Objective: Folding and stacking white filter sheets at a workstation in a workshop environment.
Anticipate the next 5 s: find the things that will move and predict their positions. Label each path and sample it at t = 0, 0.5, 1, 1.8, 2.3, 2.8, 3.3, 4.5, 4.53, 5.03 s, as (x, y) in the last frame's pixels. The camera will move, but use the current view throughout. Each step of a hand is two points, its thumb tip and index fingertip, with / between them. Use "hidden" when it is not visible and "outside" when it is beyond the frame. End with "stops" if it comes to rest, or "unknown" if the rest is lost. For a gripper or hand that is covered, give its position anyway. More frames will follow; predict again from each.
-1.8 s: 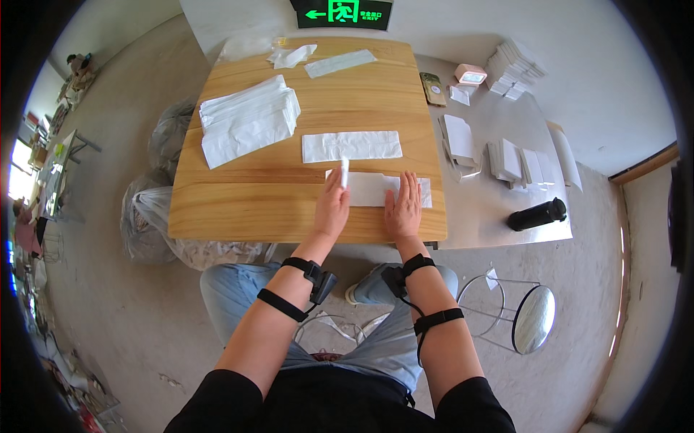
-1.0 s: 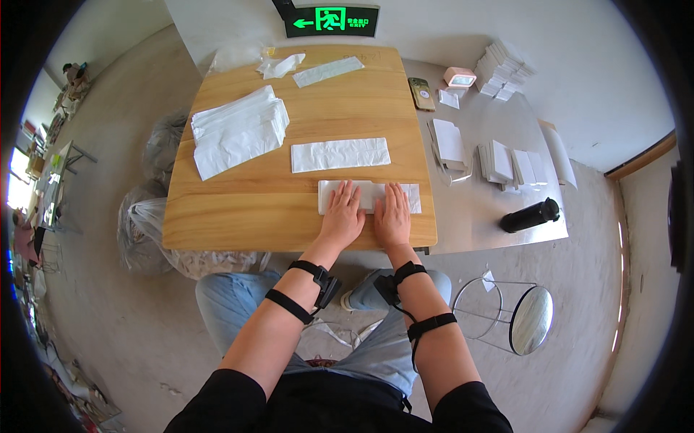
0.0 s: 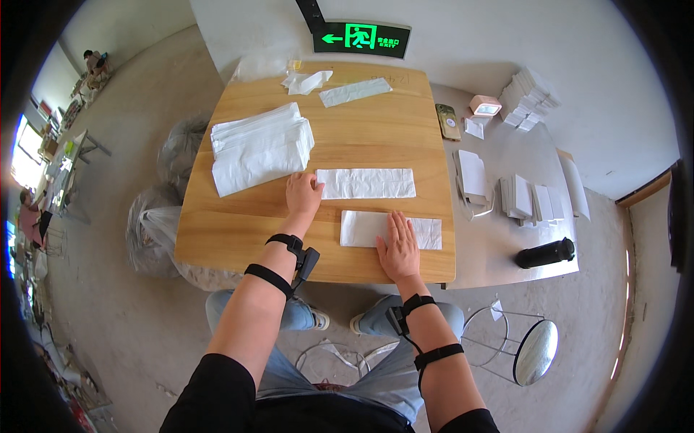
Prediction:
white filter sheet: (367, 183) (369, 183) (369, 183) (369, 182) (375, 182) (341, 215) (346, 227) (341, 228) stops
left hand: (321, 184)/(314, 179) (321, 186)/(320, 176) (321, 186)/(322, 171) (321, 185)/(321, 171) (338, 176)/(336, 175) (289, 204)/(287, 199) (296, 220)/(289, 209) (377, 243)/(378, 231) (377, 242)/(378, 231) (377, 229)/(372, 228)

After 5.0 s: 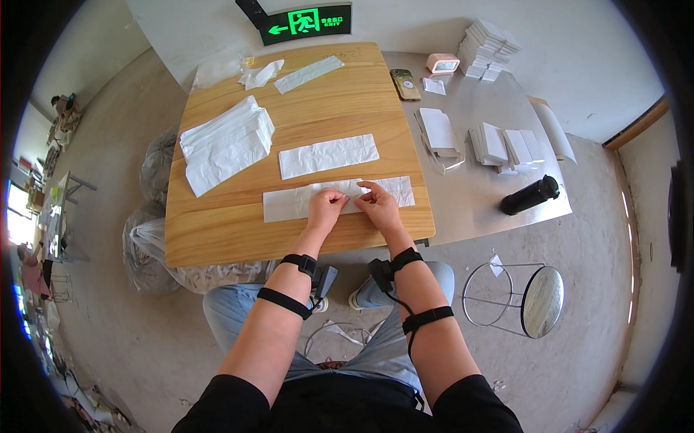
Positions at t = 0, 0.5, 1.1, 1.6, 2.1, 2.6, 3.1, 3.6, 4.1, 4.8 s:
white filter sheet: (402, 192) (402, 192) (402, 192) (402, 192) (402, 192) (402, 192) (402, 192) (402, 192) (384, 192) (337, 198)
white filter sheet: (310, 200) (310, 200) (309, 201) (309, 200) (309, 201) (310, 201) (302, 200) (294, 201) (295, 202) (275, 202)
left hand: (347, 198)/(343, 198) (349, 201)/(343, 201) (344, 199)/(343, 199) (348, 202)/(347, 201) (346, 199)/(344, 198) (347, 199)/(345, 198) (255, 185)/(255, 181) (346, 198)/(350, 181) (362, 203)/(361, 183) (323, 181)/(328, 178)
right hand: (355, 201)/(360, 187) (355, 199)/(359, 192) (357, 199)/(359, 194) (353, 204)/(359, 194) (359, 203)/(361, 193) (358, 202)/(367, 189) (359, 202)/(366, 190) (363, 200)/(368, 189) (402, 195)/(413, 192) (348, 196)/(354, 176)

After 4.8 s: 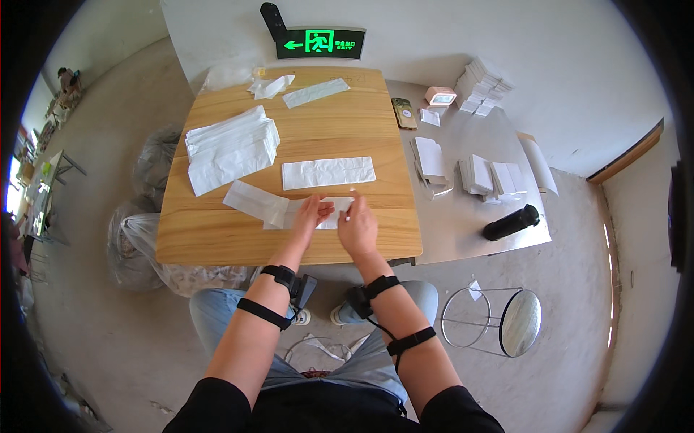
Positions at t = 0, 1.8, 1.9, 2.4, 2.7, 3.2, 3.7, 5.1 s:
left hand: (322, 196)/(325, 194) (328, 230)/(317, 208) (330, 229)/(319, 206) (328, 223)/(319, 204) (321, 231)/(311, 208) (319, 227)/(312, 203) (323, 227)/(314, 205) (309, 218)/(298, 196)
right hand: (344, 212)/(352, 194) (346, 229)/(364, 206) (348, 229)/(366, 206) (346, 224)/(365, 202) (338, 228)/(358, 205) (340, 223)/(360, 201) (341, 227)/(361, 203) (348, 219)/(365, 197)

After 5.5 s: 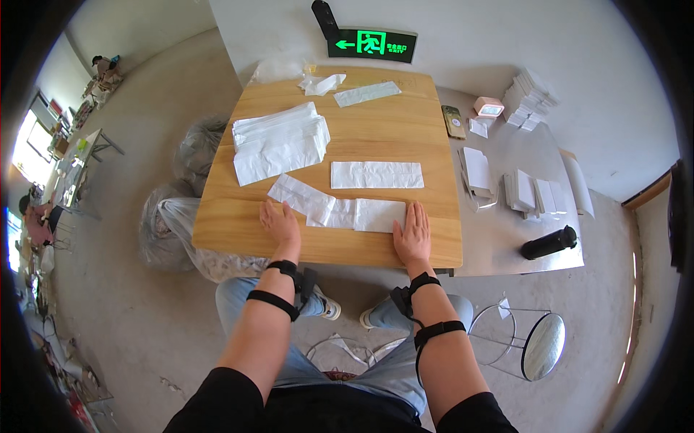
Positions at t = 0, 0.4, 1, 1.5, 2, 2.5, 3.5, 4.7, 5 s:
white filter sheet: (321, 209) (324, 210) (376, 206) (388, 215) (397, 217) (389, 218) (396, 218) (422, 220) (424, 220)
left hand: (289, 202)/(271, 197) (281, 196)/(273, 198) (377, 224)/(376, 204) (349, 229)/(349, 209) (357, 229)/(359, 214) (356, 230)/(358, 216) (328, 203)/(328, 200) (393, 230)/(398, 214) (389, 232)/(393, 214)
right hand: (398, 222)/(414, 204) (401, 226)/(416, 209) (391, 201)/(396, 194) (433, 211)/(438, 206) (447, 219)/(455, 214) (392, 229)/(405, 204) (388, 230)/(402, 207) (409, 227)/(419, 215) (411, 227)/(420, 216)

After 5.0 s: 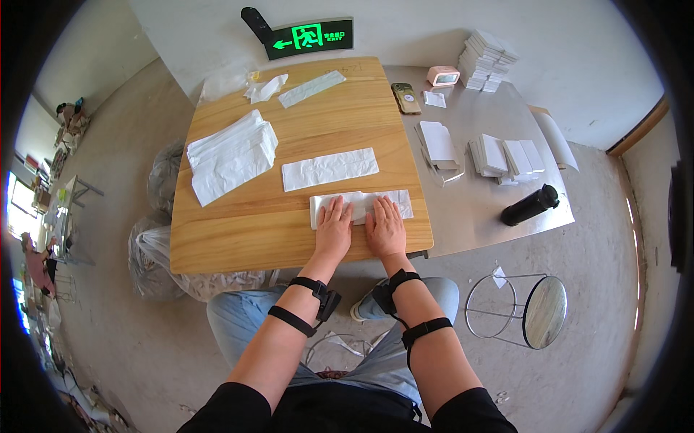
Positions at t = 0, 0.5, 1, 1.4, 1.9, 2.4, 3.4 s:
white filter sheet: (361, 209) (359, 208) (343, 209) (396, 206) stops
white filter sheet: (331, 168) (331, 168) (331, 168) (331, 168) (328, 169) (334, 167) (320, 213)
left hand: (350, 223)/(350, 204) (349, 224)/(347, 204) (336, 222)/(331, 199) (300, 186)/(296, 181) (293, 179)/(288, 181) (313, 169)/(307, 170) (278, 220)/(271, 211)
right hand: (370, 214)/(378, 200) (369, 216)/(376, 199) (345, 221)/(351, 195) (348, 220)/(357, 195) (353, 218)/(360, 197) (351, 187)/(341, 189) (366, 214)/(371, 208)

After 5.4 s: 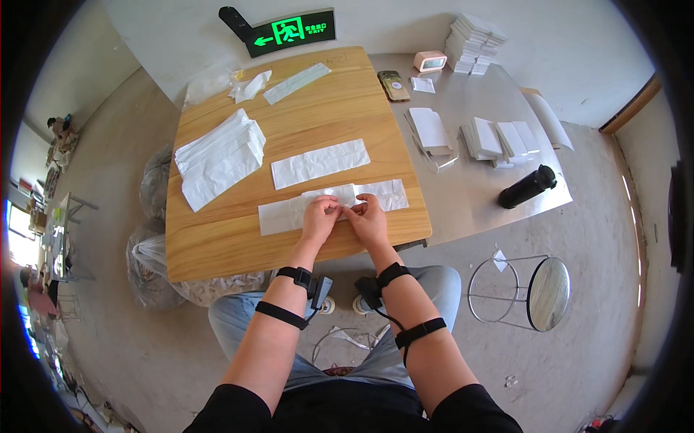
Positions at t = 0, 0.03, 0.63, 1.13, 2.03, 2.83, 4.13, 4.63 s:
white filter sheet: (391, 195) (391, 195) (391, 195) (391, 195) (377, 194) (380, 194) (332, 202) (329, 202)
white filter sheet: (303, 210) (303, 210) (308, 202) (288, 212) (278, 212) stops
left hand: (341, 208)/(339, 207) (341, 208)/(339, 206) (291, 191)/(290, 191) (306, 220)/(299, 198) (357, 205)/(354, 184) (366, 211)/(363, 186) (319, 194)/(315, 186) (318, 192)/(308, 182)
right hand: (346, 209)/(358, 199) (346, 209)/(358, 198) (351, 208)/(360, 198) (358, 204)/(364, 198) (379, 200)/(388, 191) (409, 186)/(422, 182) (348, 211)/(353, 192) unknown

